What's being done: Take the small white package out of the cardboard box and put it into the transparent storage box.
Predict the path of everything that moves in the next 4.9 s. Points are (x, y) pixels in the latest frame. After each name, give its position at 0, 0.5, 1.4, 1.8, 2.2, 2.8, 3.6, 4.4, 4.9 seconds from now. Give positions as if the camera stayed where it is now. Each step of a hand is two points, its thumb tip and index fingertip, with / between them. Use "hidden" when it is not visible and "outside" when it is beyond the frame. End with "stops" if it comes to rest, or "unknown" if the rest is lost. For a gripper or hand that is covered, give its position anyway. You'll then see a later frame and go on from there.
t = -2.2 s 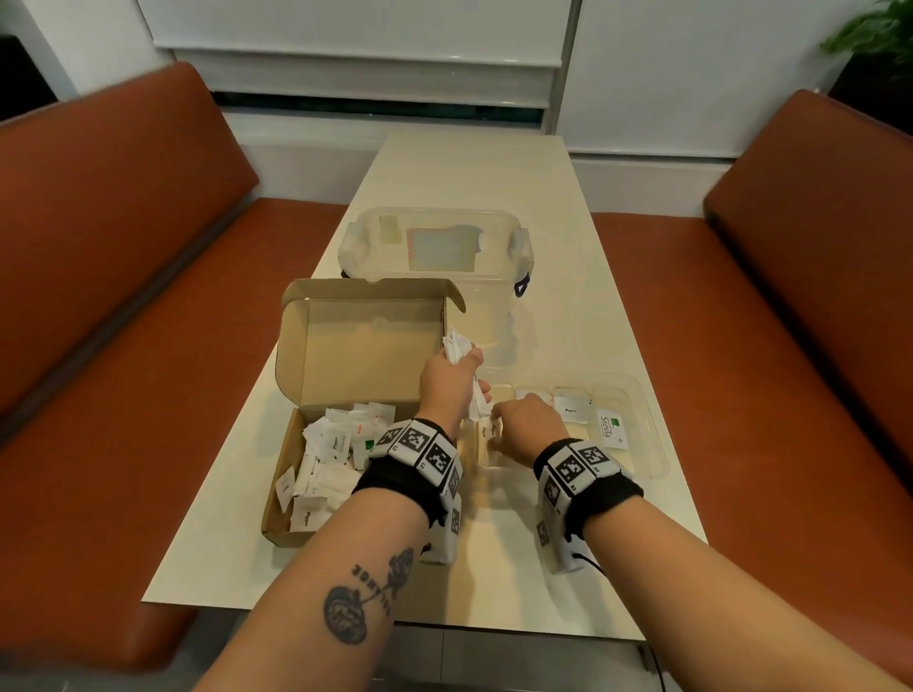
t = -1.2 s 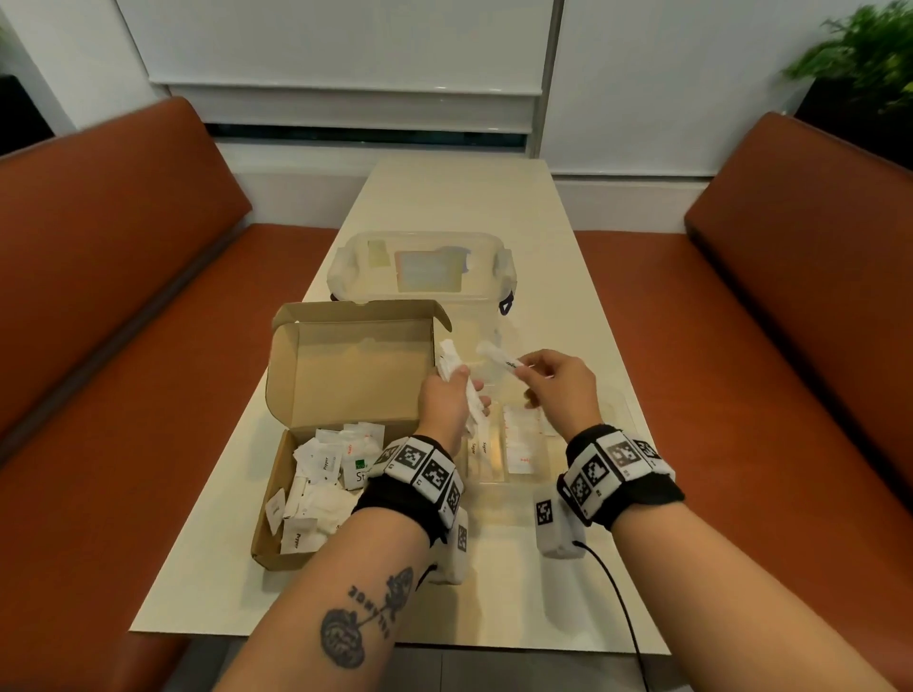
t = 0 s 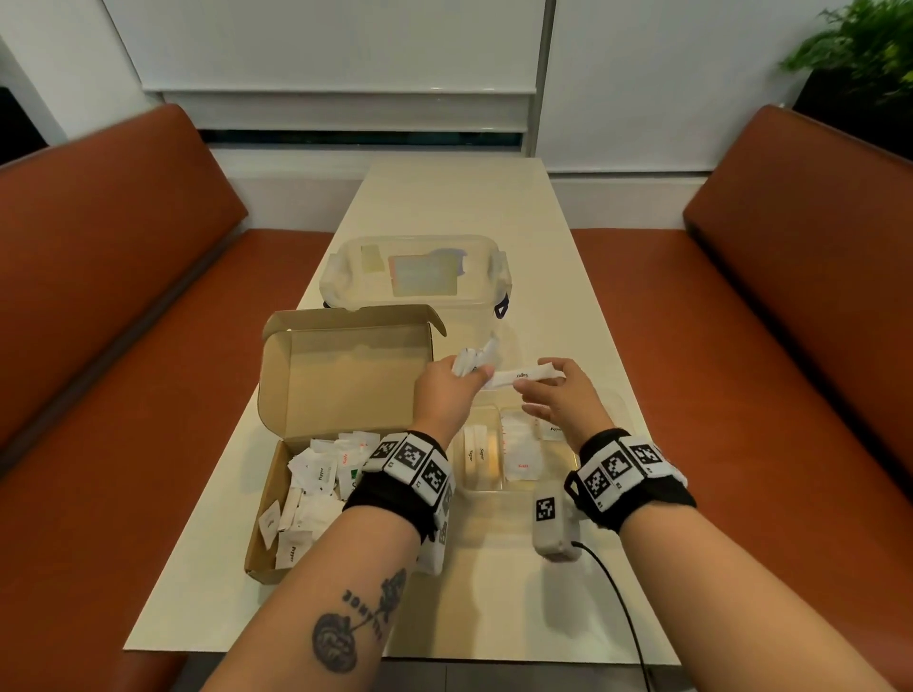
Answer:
bunch of white stick packets: (472, 361) (475, 363) (458, 377) (456, 376) (456, 373) (457, 377) (461, 373) (468, 397) (462, 372)
white stick packet: (524, 375) (520, 387) (505, 447) (474, 457) (475, 459) (475, 458) hidden hidden hidden
left hand: (489, 365)/(480, 382) (496, 365)/(481, 383) (472, 378)/(467, 394) (470, 379)/(459, 400) (470, 377)/(458, 399) (472, 381)/(458, 402) (473, 366)/(474, 382) (474, 374)/(486, 373) (496, 360)/(489, 373)
right hand: (516, 383)/(534, 365) (509, 378)/(510, 377) (499, 425)/(504, 412) (487, 433)/(482, 434) (489, 431)/(482, 424) (482, 450)/(490, 446) (471, 448)/(477, 430) (504, 355)/(504, 359) (489, 377)/(500, 368)

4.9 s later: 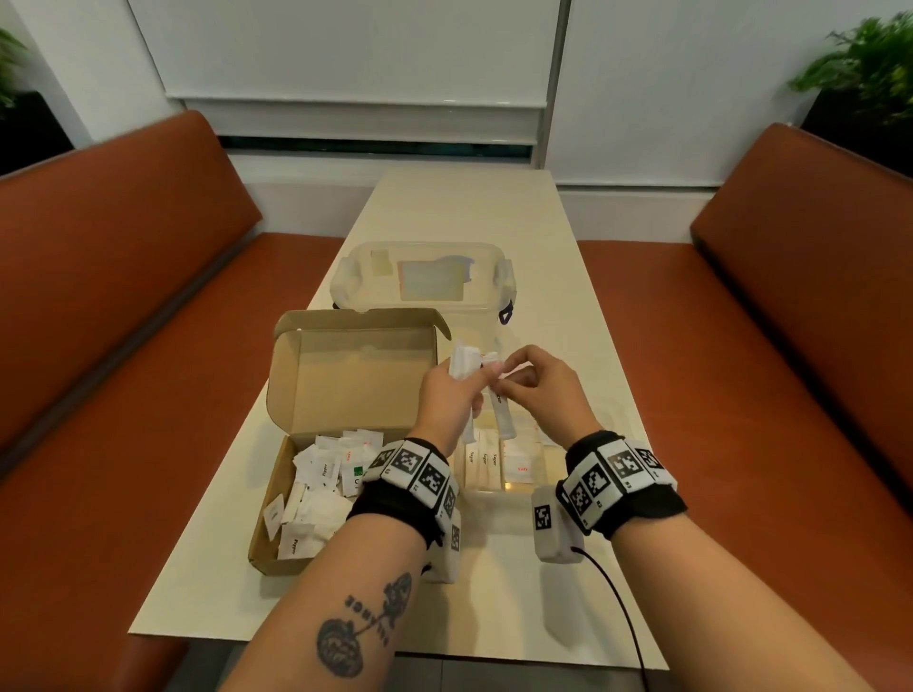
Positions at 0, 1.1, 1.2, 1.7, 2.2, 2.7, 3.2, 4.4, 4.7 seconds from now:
bunch of white stick packets: (465, 374) (436, 373) (435, 373) (441, 381) (453, 391) (462, 361) (469, 373) (450, 395) (449, 394)
white stick packet: (499, 398) (478, 464) (479, 465) hidden hidden hidden hidden hidden hidden
white stick packet: hidden hidden hidden hidden (461, 377) (509, 380) (530, 367) (485, 461) (476, 461)
left hand: (498, 363)/(491, 375) (450, 353)/(455, 362) (449, 353)/(454, 362) (441, 354)/(457, 365) (440, 348)/(463, 368) (489, 363)/(487, 371) (502, 363)/(496, 374) (466, 386)/(467, 399) (464, 387)/(465, 400)
right hand: (492, 380)/(502, 371) (476, 453)/(470, 454) (475, 456)/(473, 449) (476, 393)/(474, 403) (486, 390)/(473, 381) (526, 377)/(513, 377) (518, 348)/(536, 357) (493, 442)/(485, 444) (488, 446)/(486, 448)

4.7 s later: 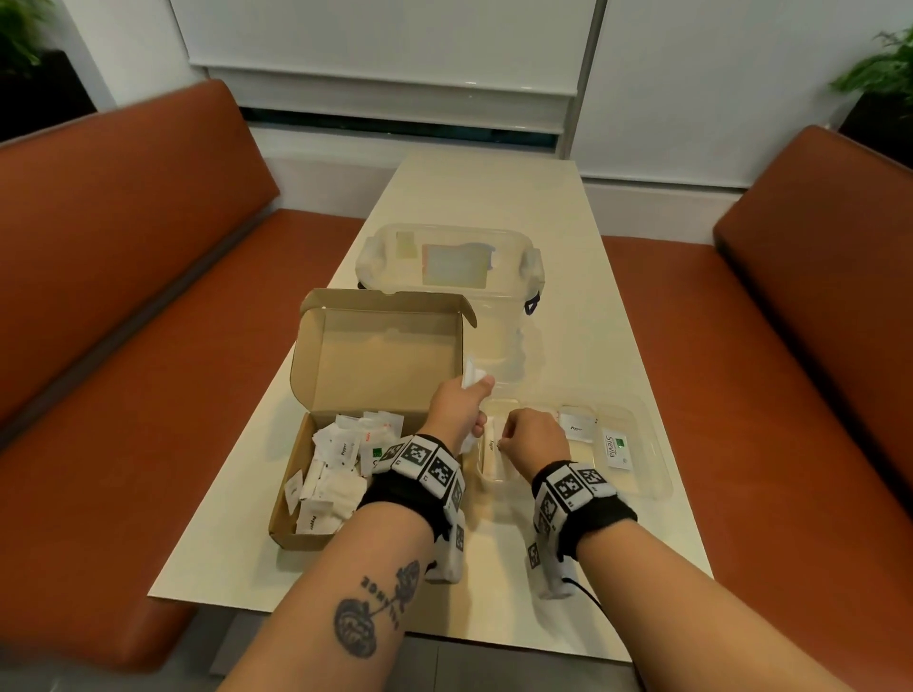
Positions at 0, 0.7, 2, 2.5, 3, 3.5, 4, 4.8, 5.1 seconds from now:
bunch of white stick packets: (472, 381) (472, 380) (489, 378) (499, 387) (491, 372) (485, 364) (485, 364) (476, 386) (477, 385)
white stick packet: hidden hidden (501, 394) (533, 384) (551, 372) (532, 377) (535, 398) (503, 445) (505, 445)
left hand: (488, 375)/(489, 388) (486, 372)/(488, 388) (503, 353)/(517, 352) (512, 370)/(522, 375) (512, 360)/(516, 373) (518, 369)/(509, 357) (513, 365)/(510, 363) (490, 383)/(490, 394) (490, 384)/(490, 395)
right hand: (507, 436)/(505, 437) (495, 456)/(497, 436) (509, 408)/(507, 391) (530, 387)/(527, 377) (567, 360)/(561, 353) (551, 384)/(548, 381) (529, 383)/(526, 388) (517, 421)/(515, 415) (523, 416)/(518, 411)

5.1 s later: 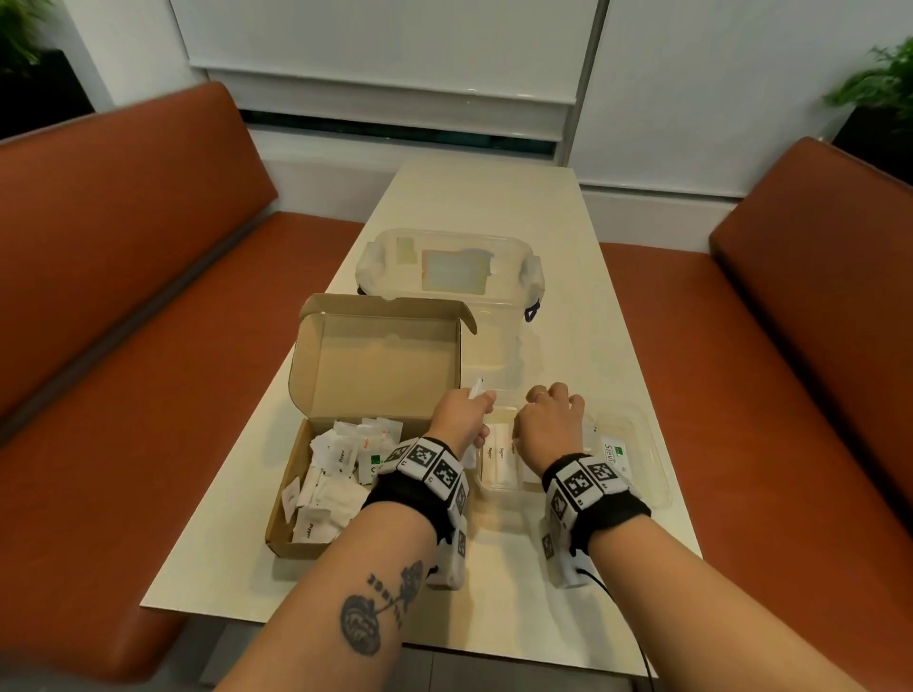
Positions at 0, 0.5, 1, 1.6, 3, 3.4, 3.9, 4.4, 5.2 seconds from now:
bunch of white stick packets: (476, 392) (476, 401) (476, 363) (490, 363) (464, 374) (458, 378) (463, 370) (492, 402) (478, 378)
white stick packet: hidden hidden (499, 386) (549, 374) (501, 445) (491, 455) hidden hidden hidden
white stick packet: hidden hidden hidden hidden hidden hidden hidden (503, 373) (531, 377)
left hand: (490, 391)/(489, 403) (492, 389)/(501, 396) (488, 341)/(508, 342) (514, 344)/(523, 360) (484, 365)/(487, 381) (479, 366)/(481, 382) (482, 353)/(481, 364) (480, 345)/(503, 353) (514, 379)/(515, 381)
right hand: (522, 423)/(517, 419) (499, 417)/(494, 420) (500, 398)/(499, 391) (553, 351)/(557, 355) (516, 436)/(507, 439) (490, 450)/(493, 447) (487, 432)/(492, 430) (514, 396)/(516, 397) (577, 378)/(557, 363)

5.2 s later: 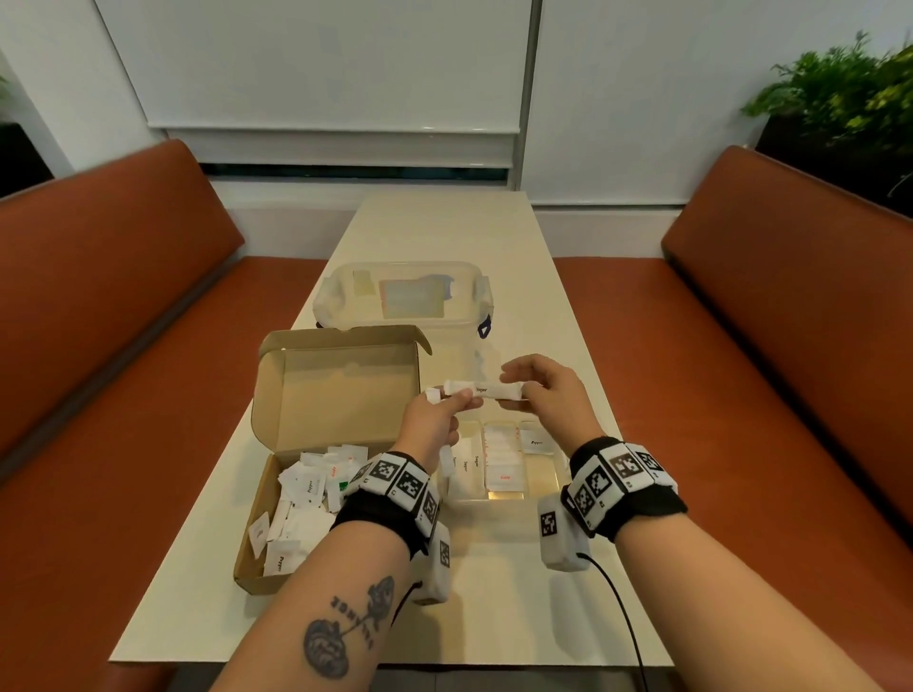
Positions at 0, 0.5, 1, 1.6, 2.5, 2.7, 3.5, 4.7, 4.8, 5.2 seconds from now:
white stick packet: (482, 390) (489, 396) (471, 404) (464, 458) (465, 465) (461, 466) hidden hidden hidden hidden
white stick packet: hidden hidden hidden hidden hidden hidden (475, 386) (481, 415) (473, 433) (469, 463)
left hand: (467, 393)/(469, 395) (469, 379)/(470, 384) (450, 379)/(450, 390) (439, 399)/(446, 414) (438, 401)/(445, 416) (438, 401)/(446, 415) (427, 361)/(439, 368) (452, 404)/(457, 389) (443, 424)/(460, 402) (432, 448)/(448, 424)
right hand: (523, 386)/(503, 373) (486, 388)/(485, 397) (475, 408)/(473, 416) (481, 455)/(470, 457) (472, 455)/(472, 450) (464, 469)/(464, 453) (495, 375)/(492, 368) (485, 393)/(496, 393) (469, 418)/(479, 419) (469, 428)/(478, 426)

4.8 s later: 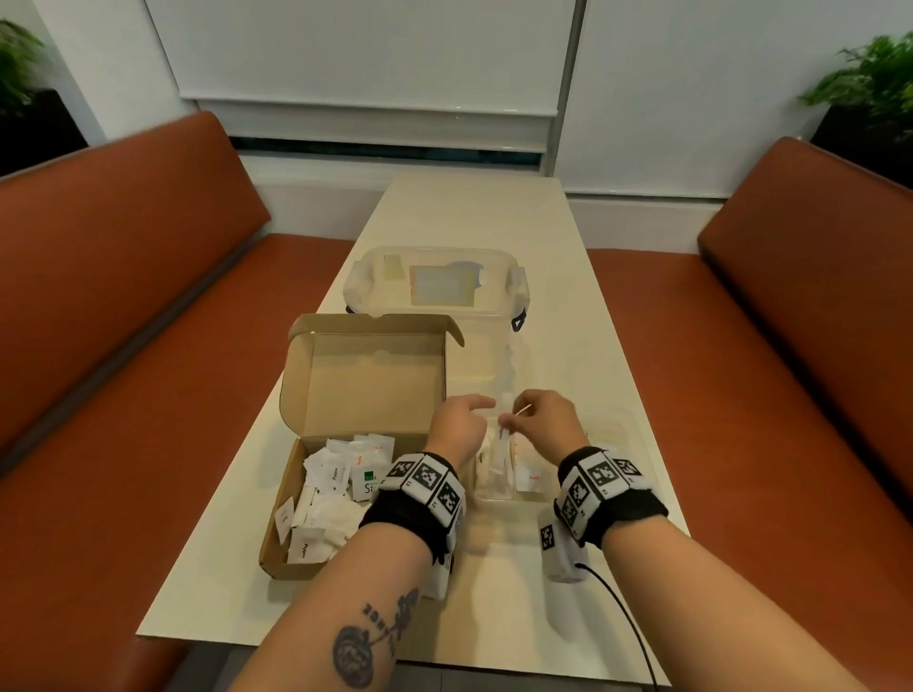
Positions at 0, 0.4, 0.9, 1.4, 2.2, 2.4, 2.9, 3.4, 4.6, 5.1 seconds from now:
white stick packet: (504, 431) (497, 461) (499, 462) (492, 464) hidden hidden hidden hidden hidden hidden
bunch of white square sachets: hidden hidden hidden hidden hidden hidden hidden hidden (397, 405) (526, 410)
left hand: (473, 419)/(490, 397) (459, 443)/(476, 418) (459, 444)/(476, 420) (459, 443)/(476, 419) (480, 419)/(480, 407) (403, 401)/(411, 396) (295, 450)/(287, 440) (279, 460)/(295, 459) (326, 369)/(306, 365) (500, 373)/(515, 378)
right hand: (501, 415)/(510, 416) (498, 424)/(507, 423) (502, 437)/(508, 430) (495, 471)/(502, 442) (479, 422)/(482, 407) (424, 427)/(424, 420) (351, 471)/(367, 448) (325, 467)/(368, 437) (384, 401)/(396, 390) (520, 402)/(520, 395)

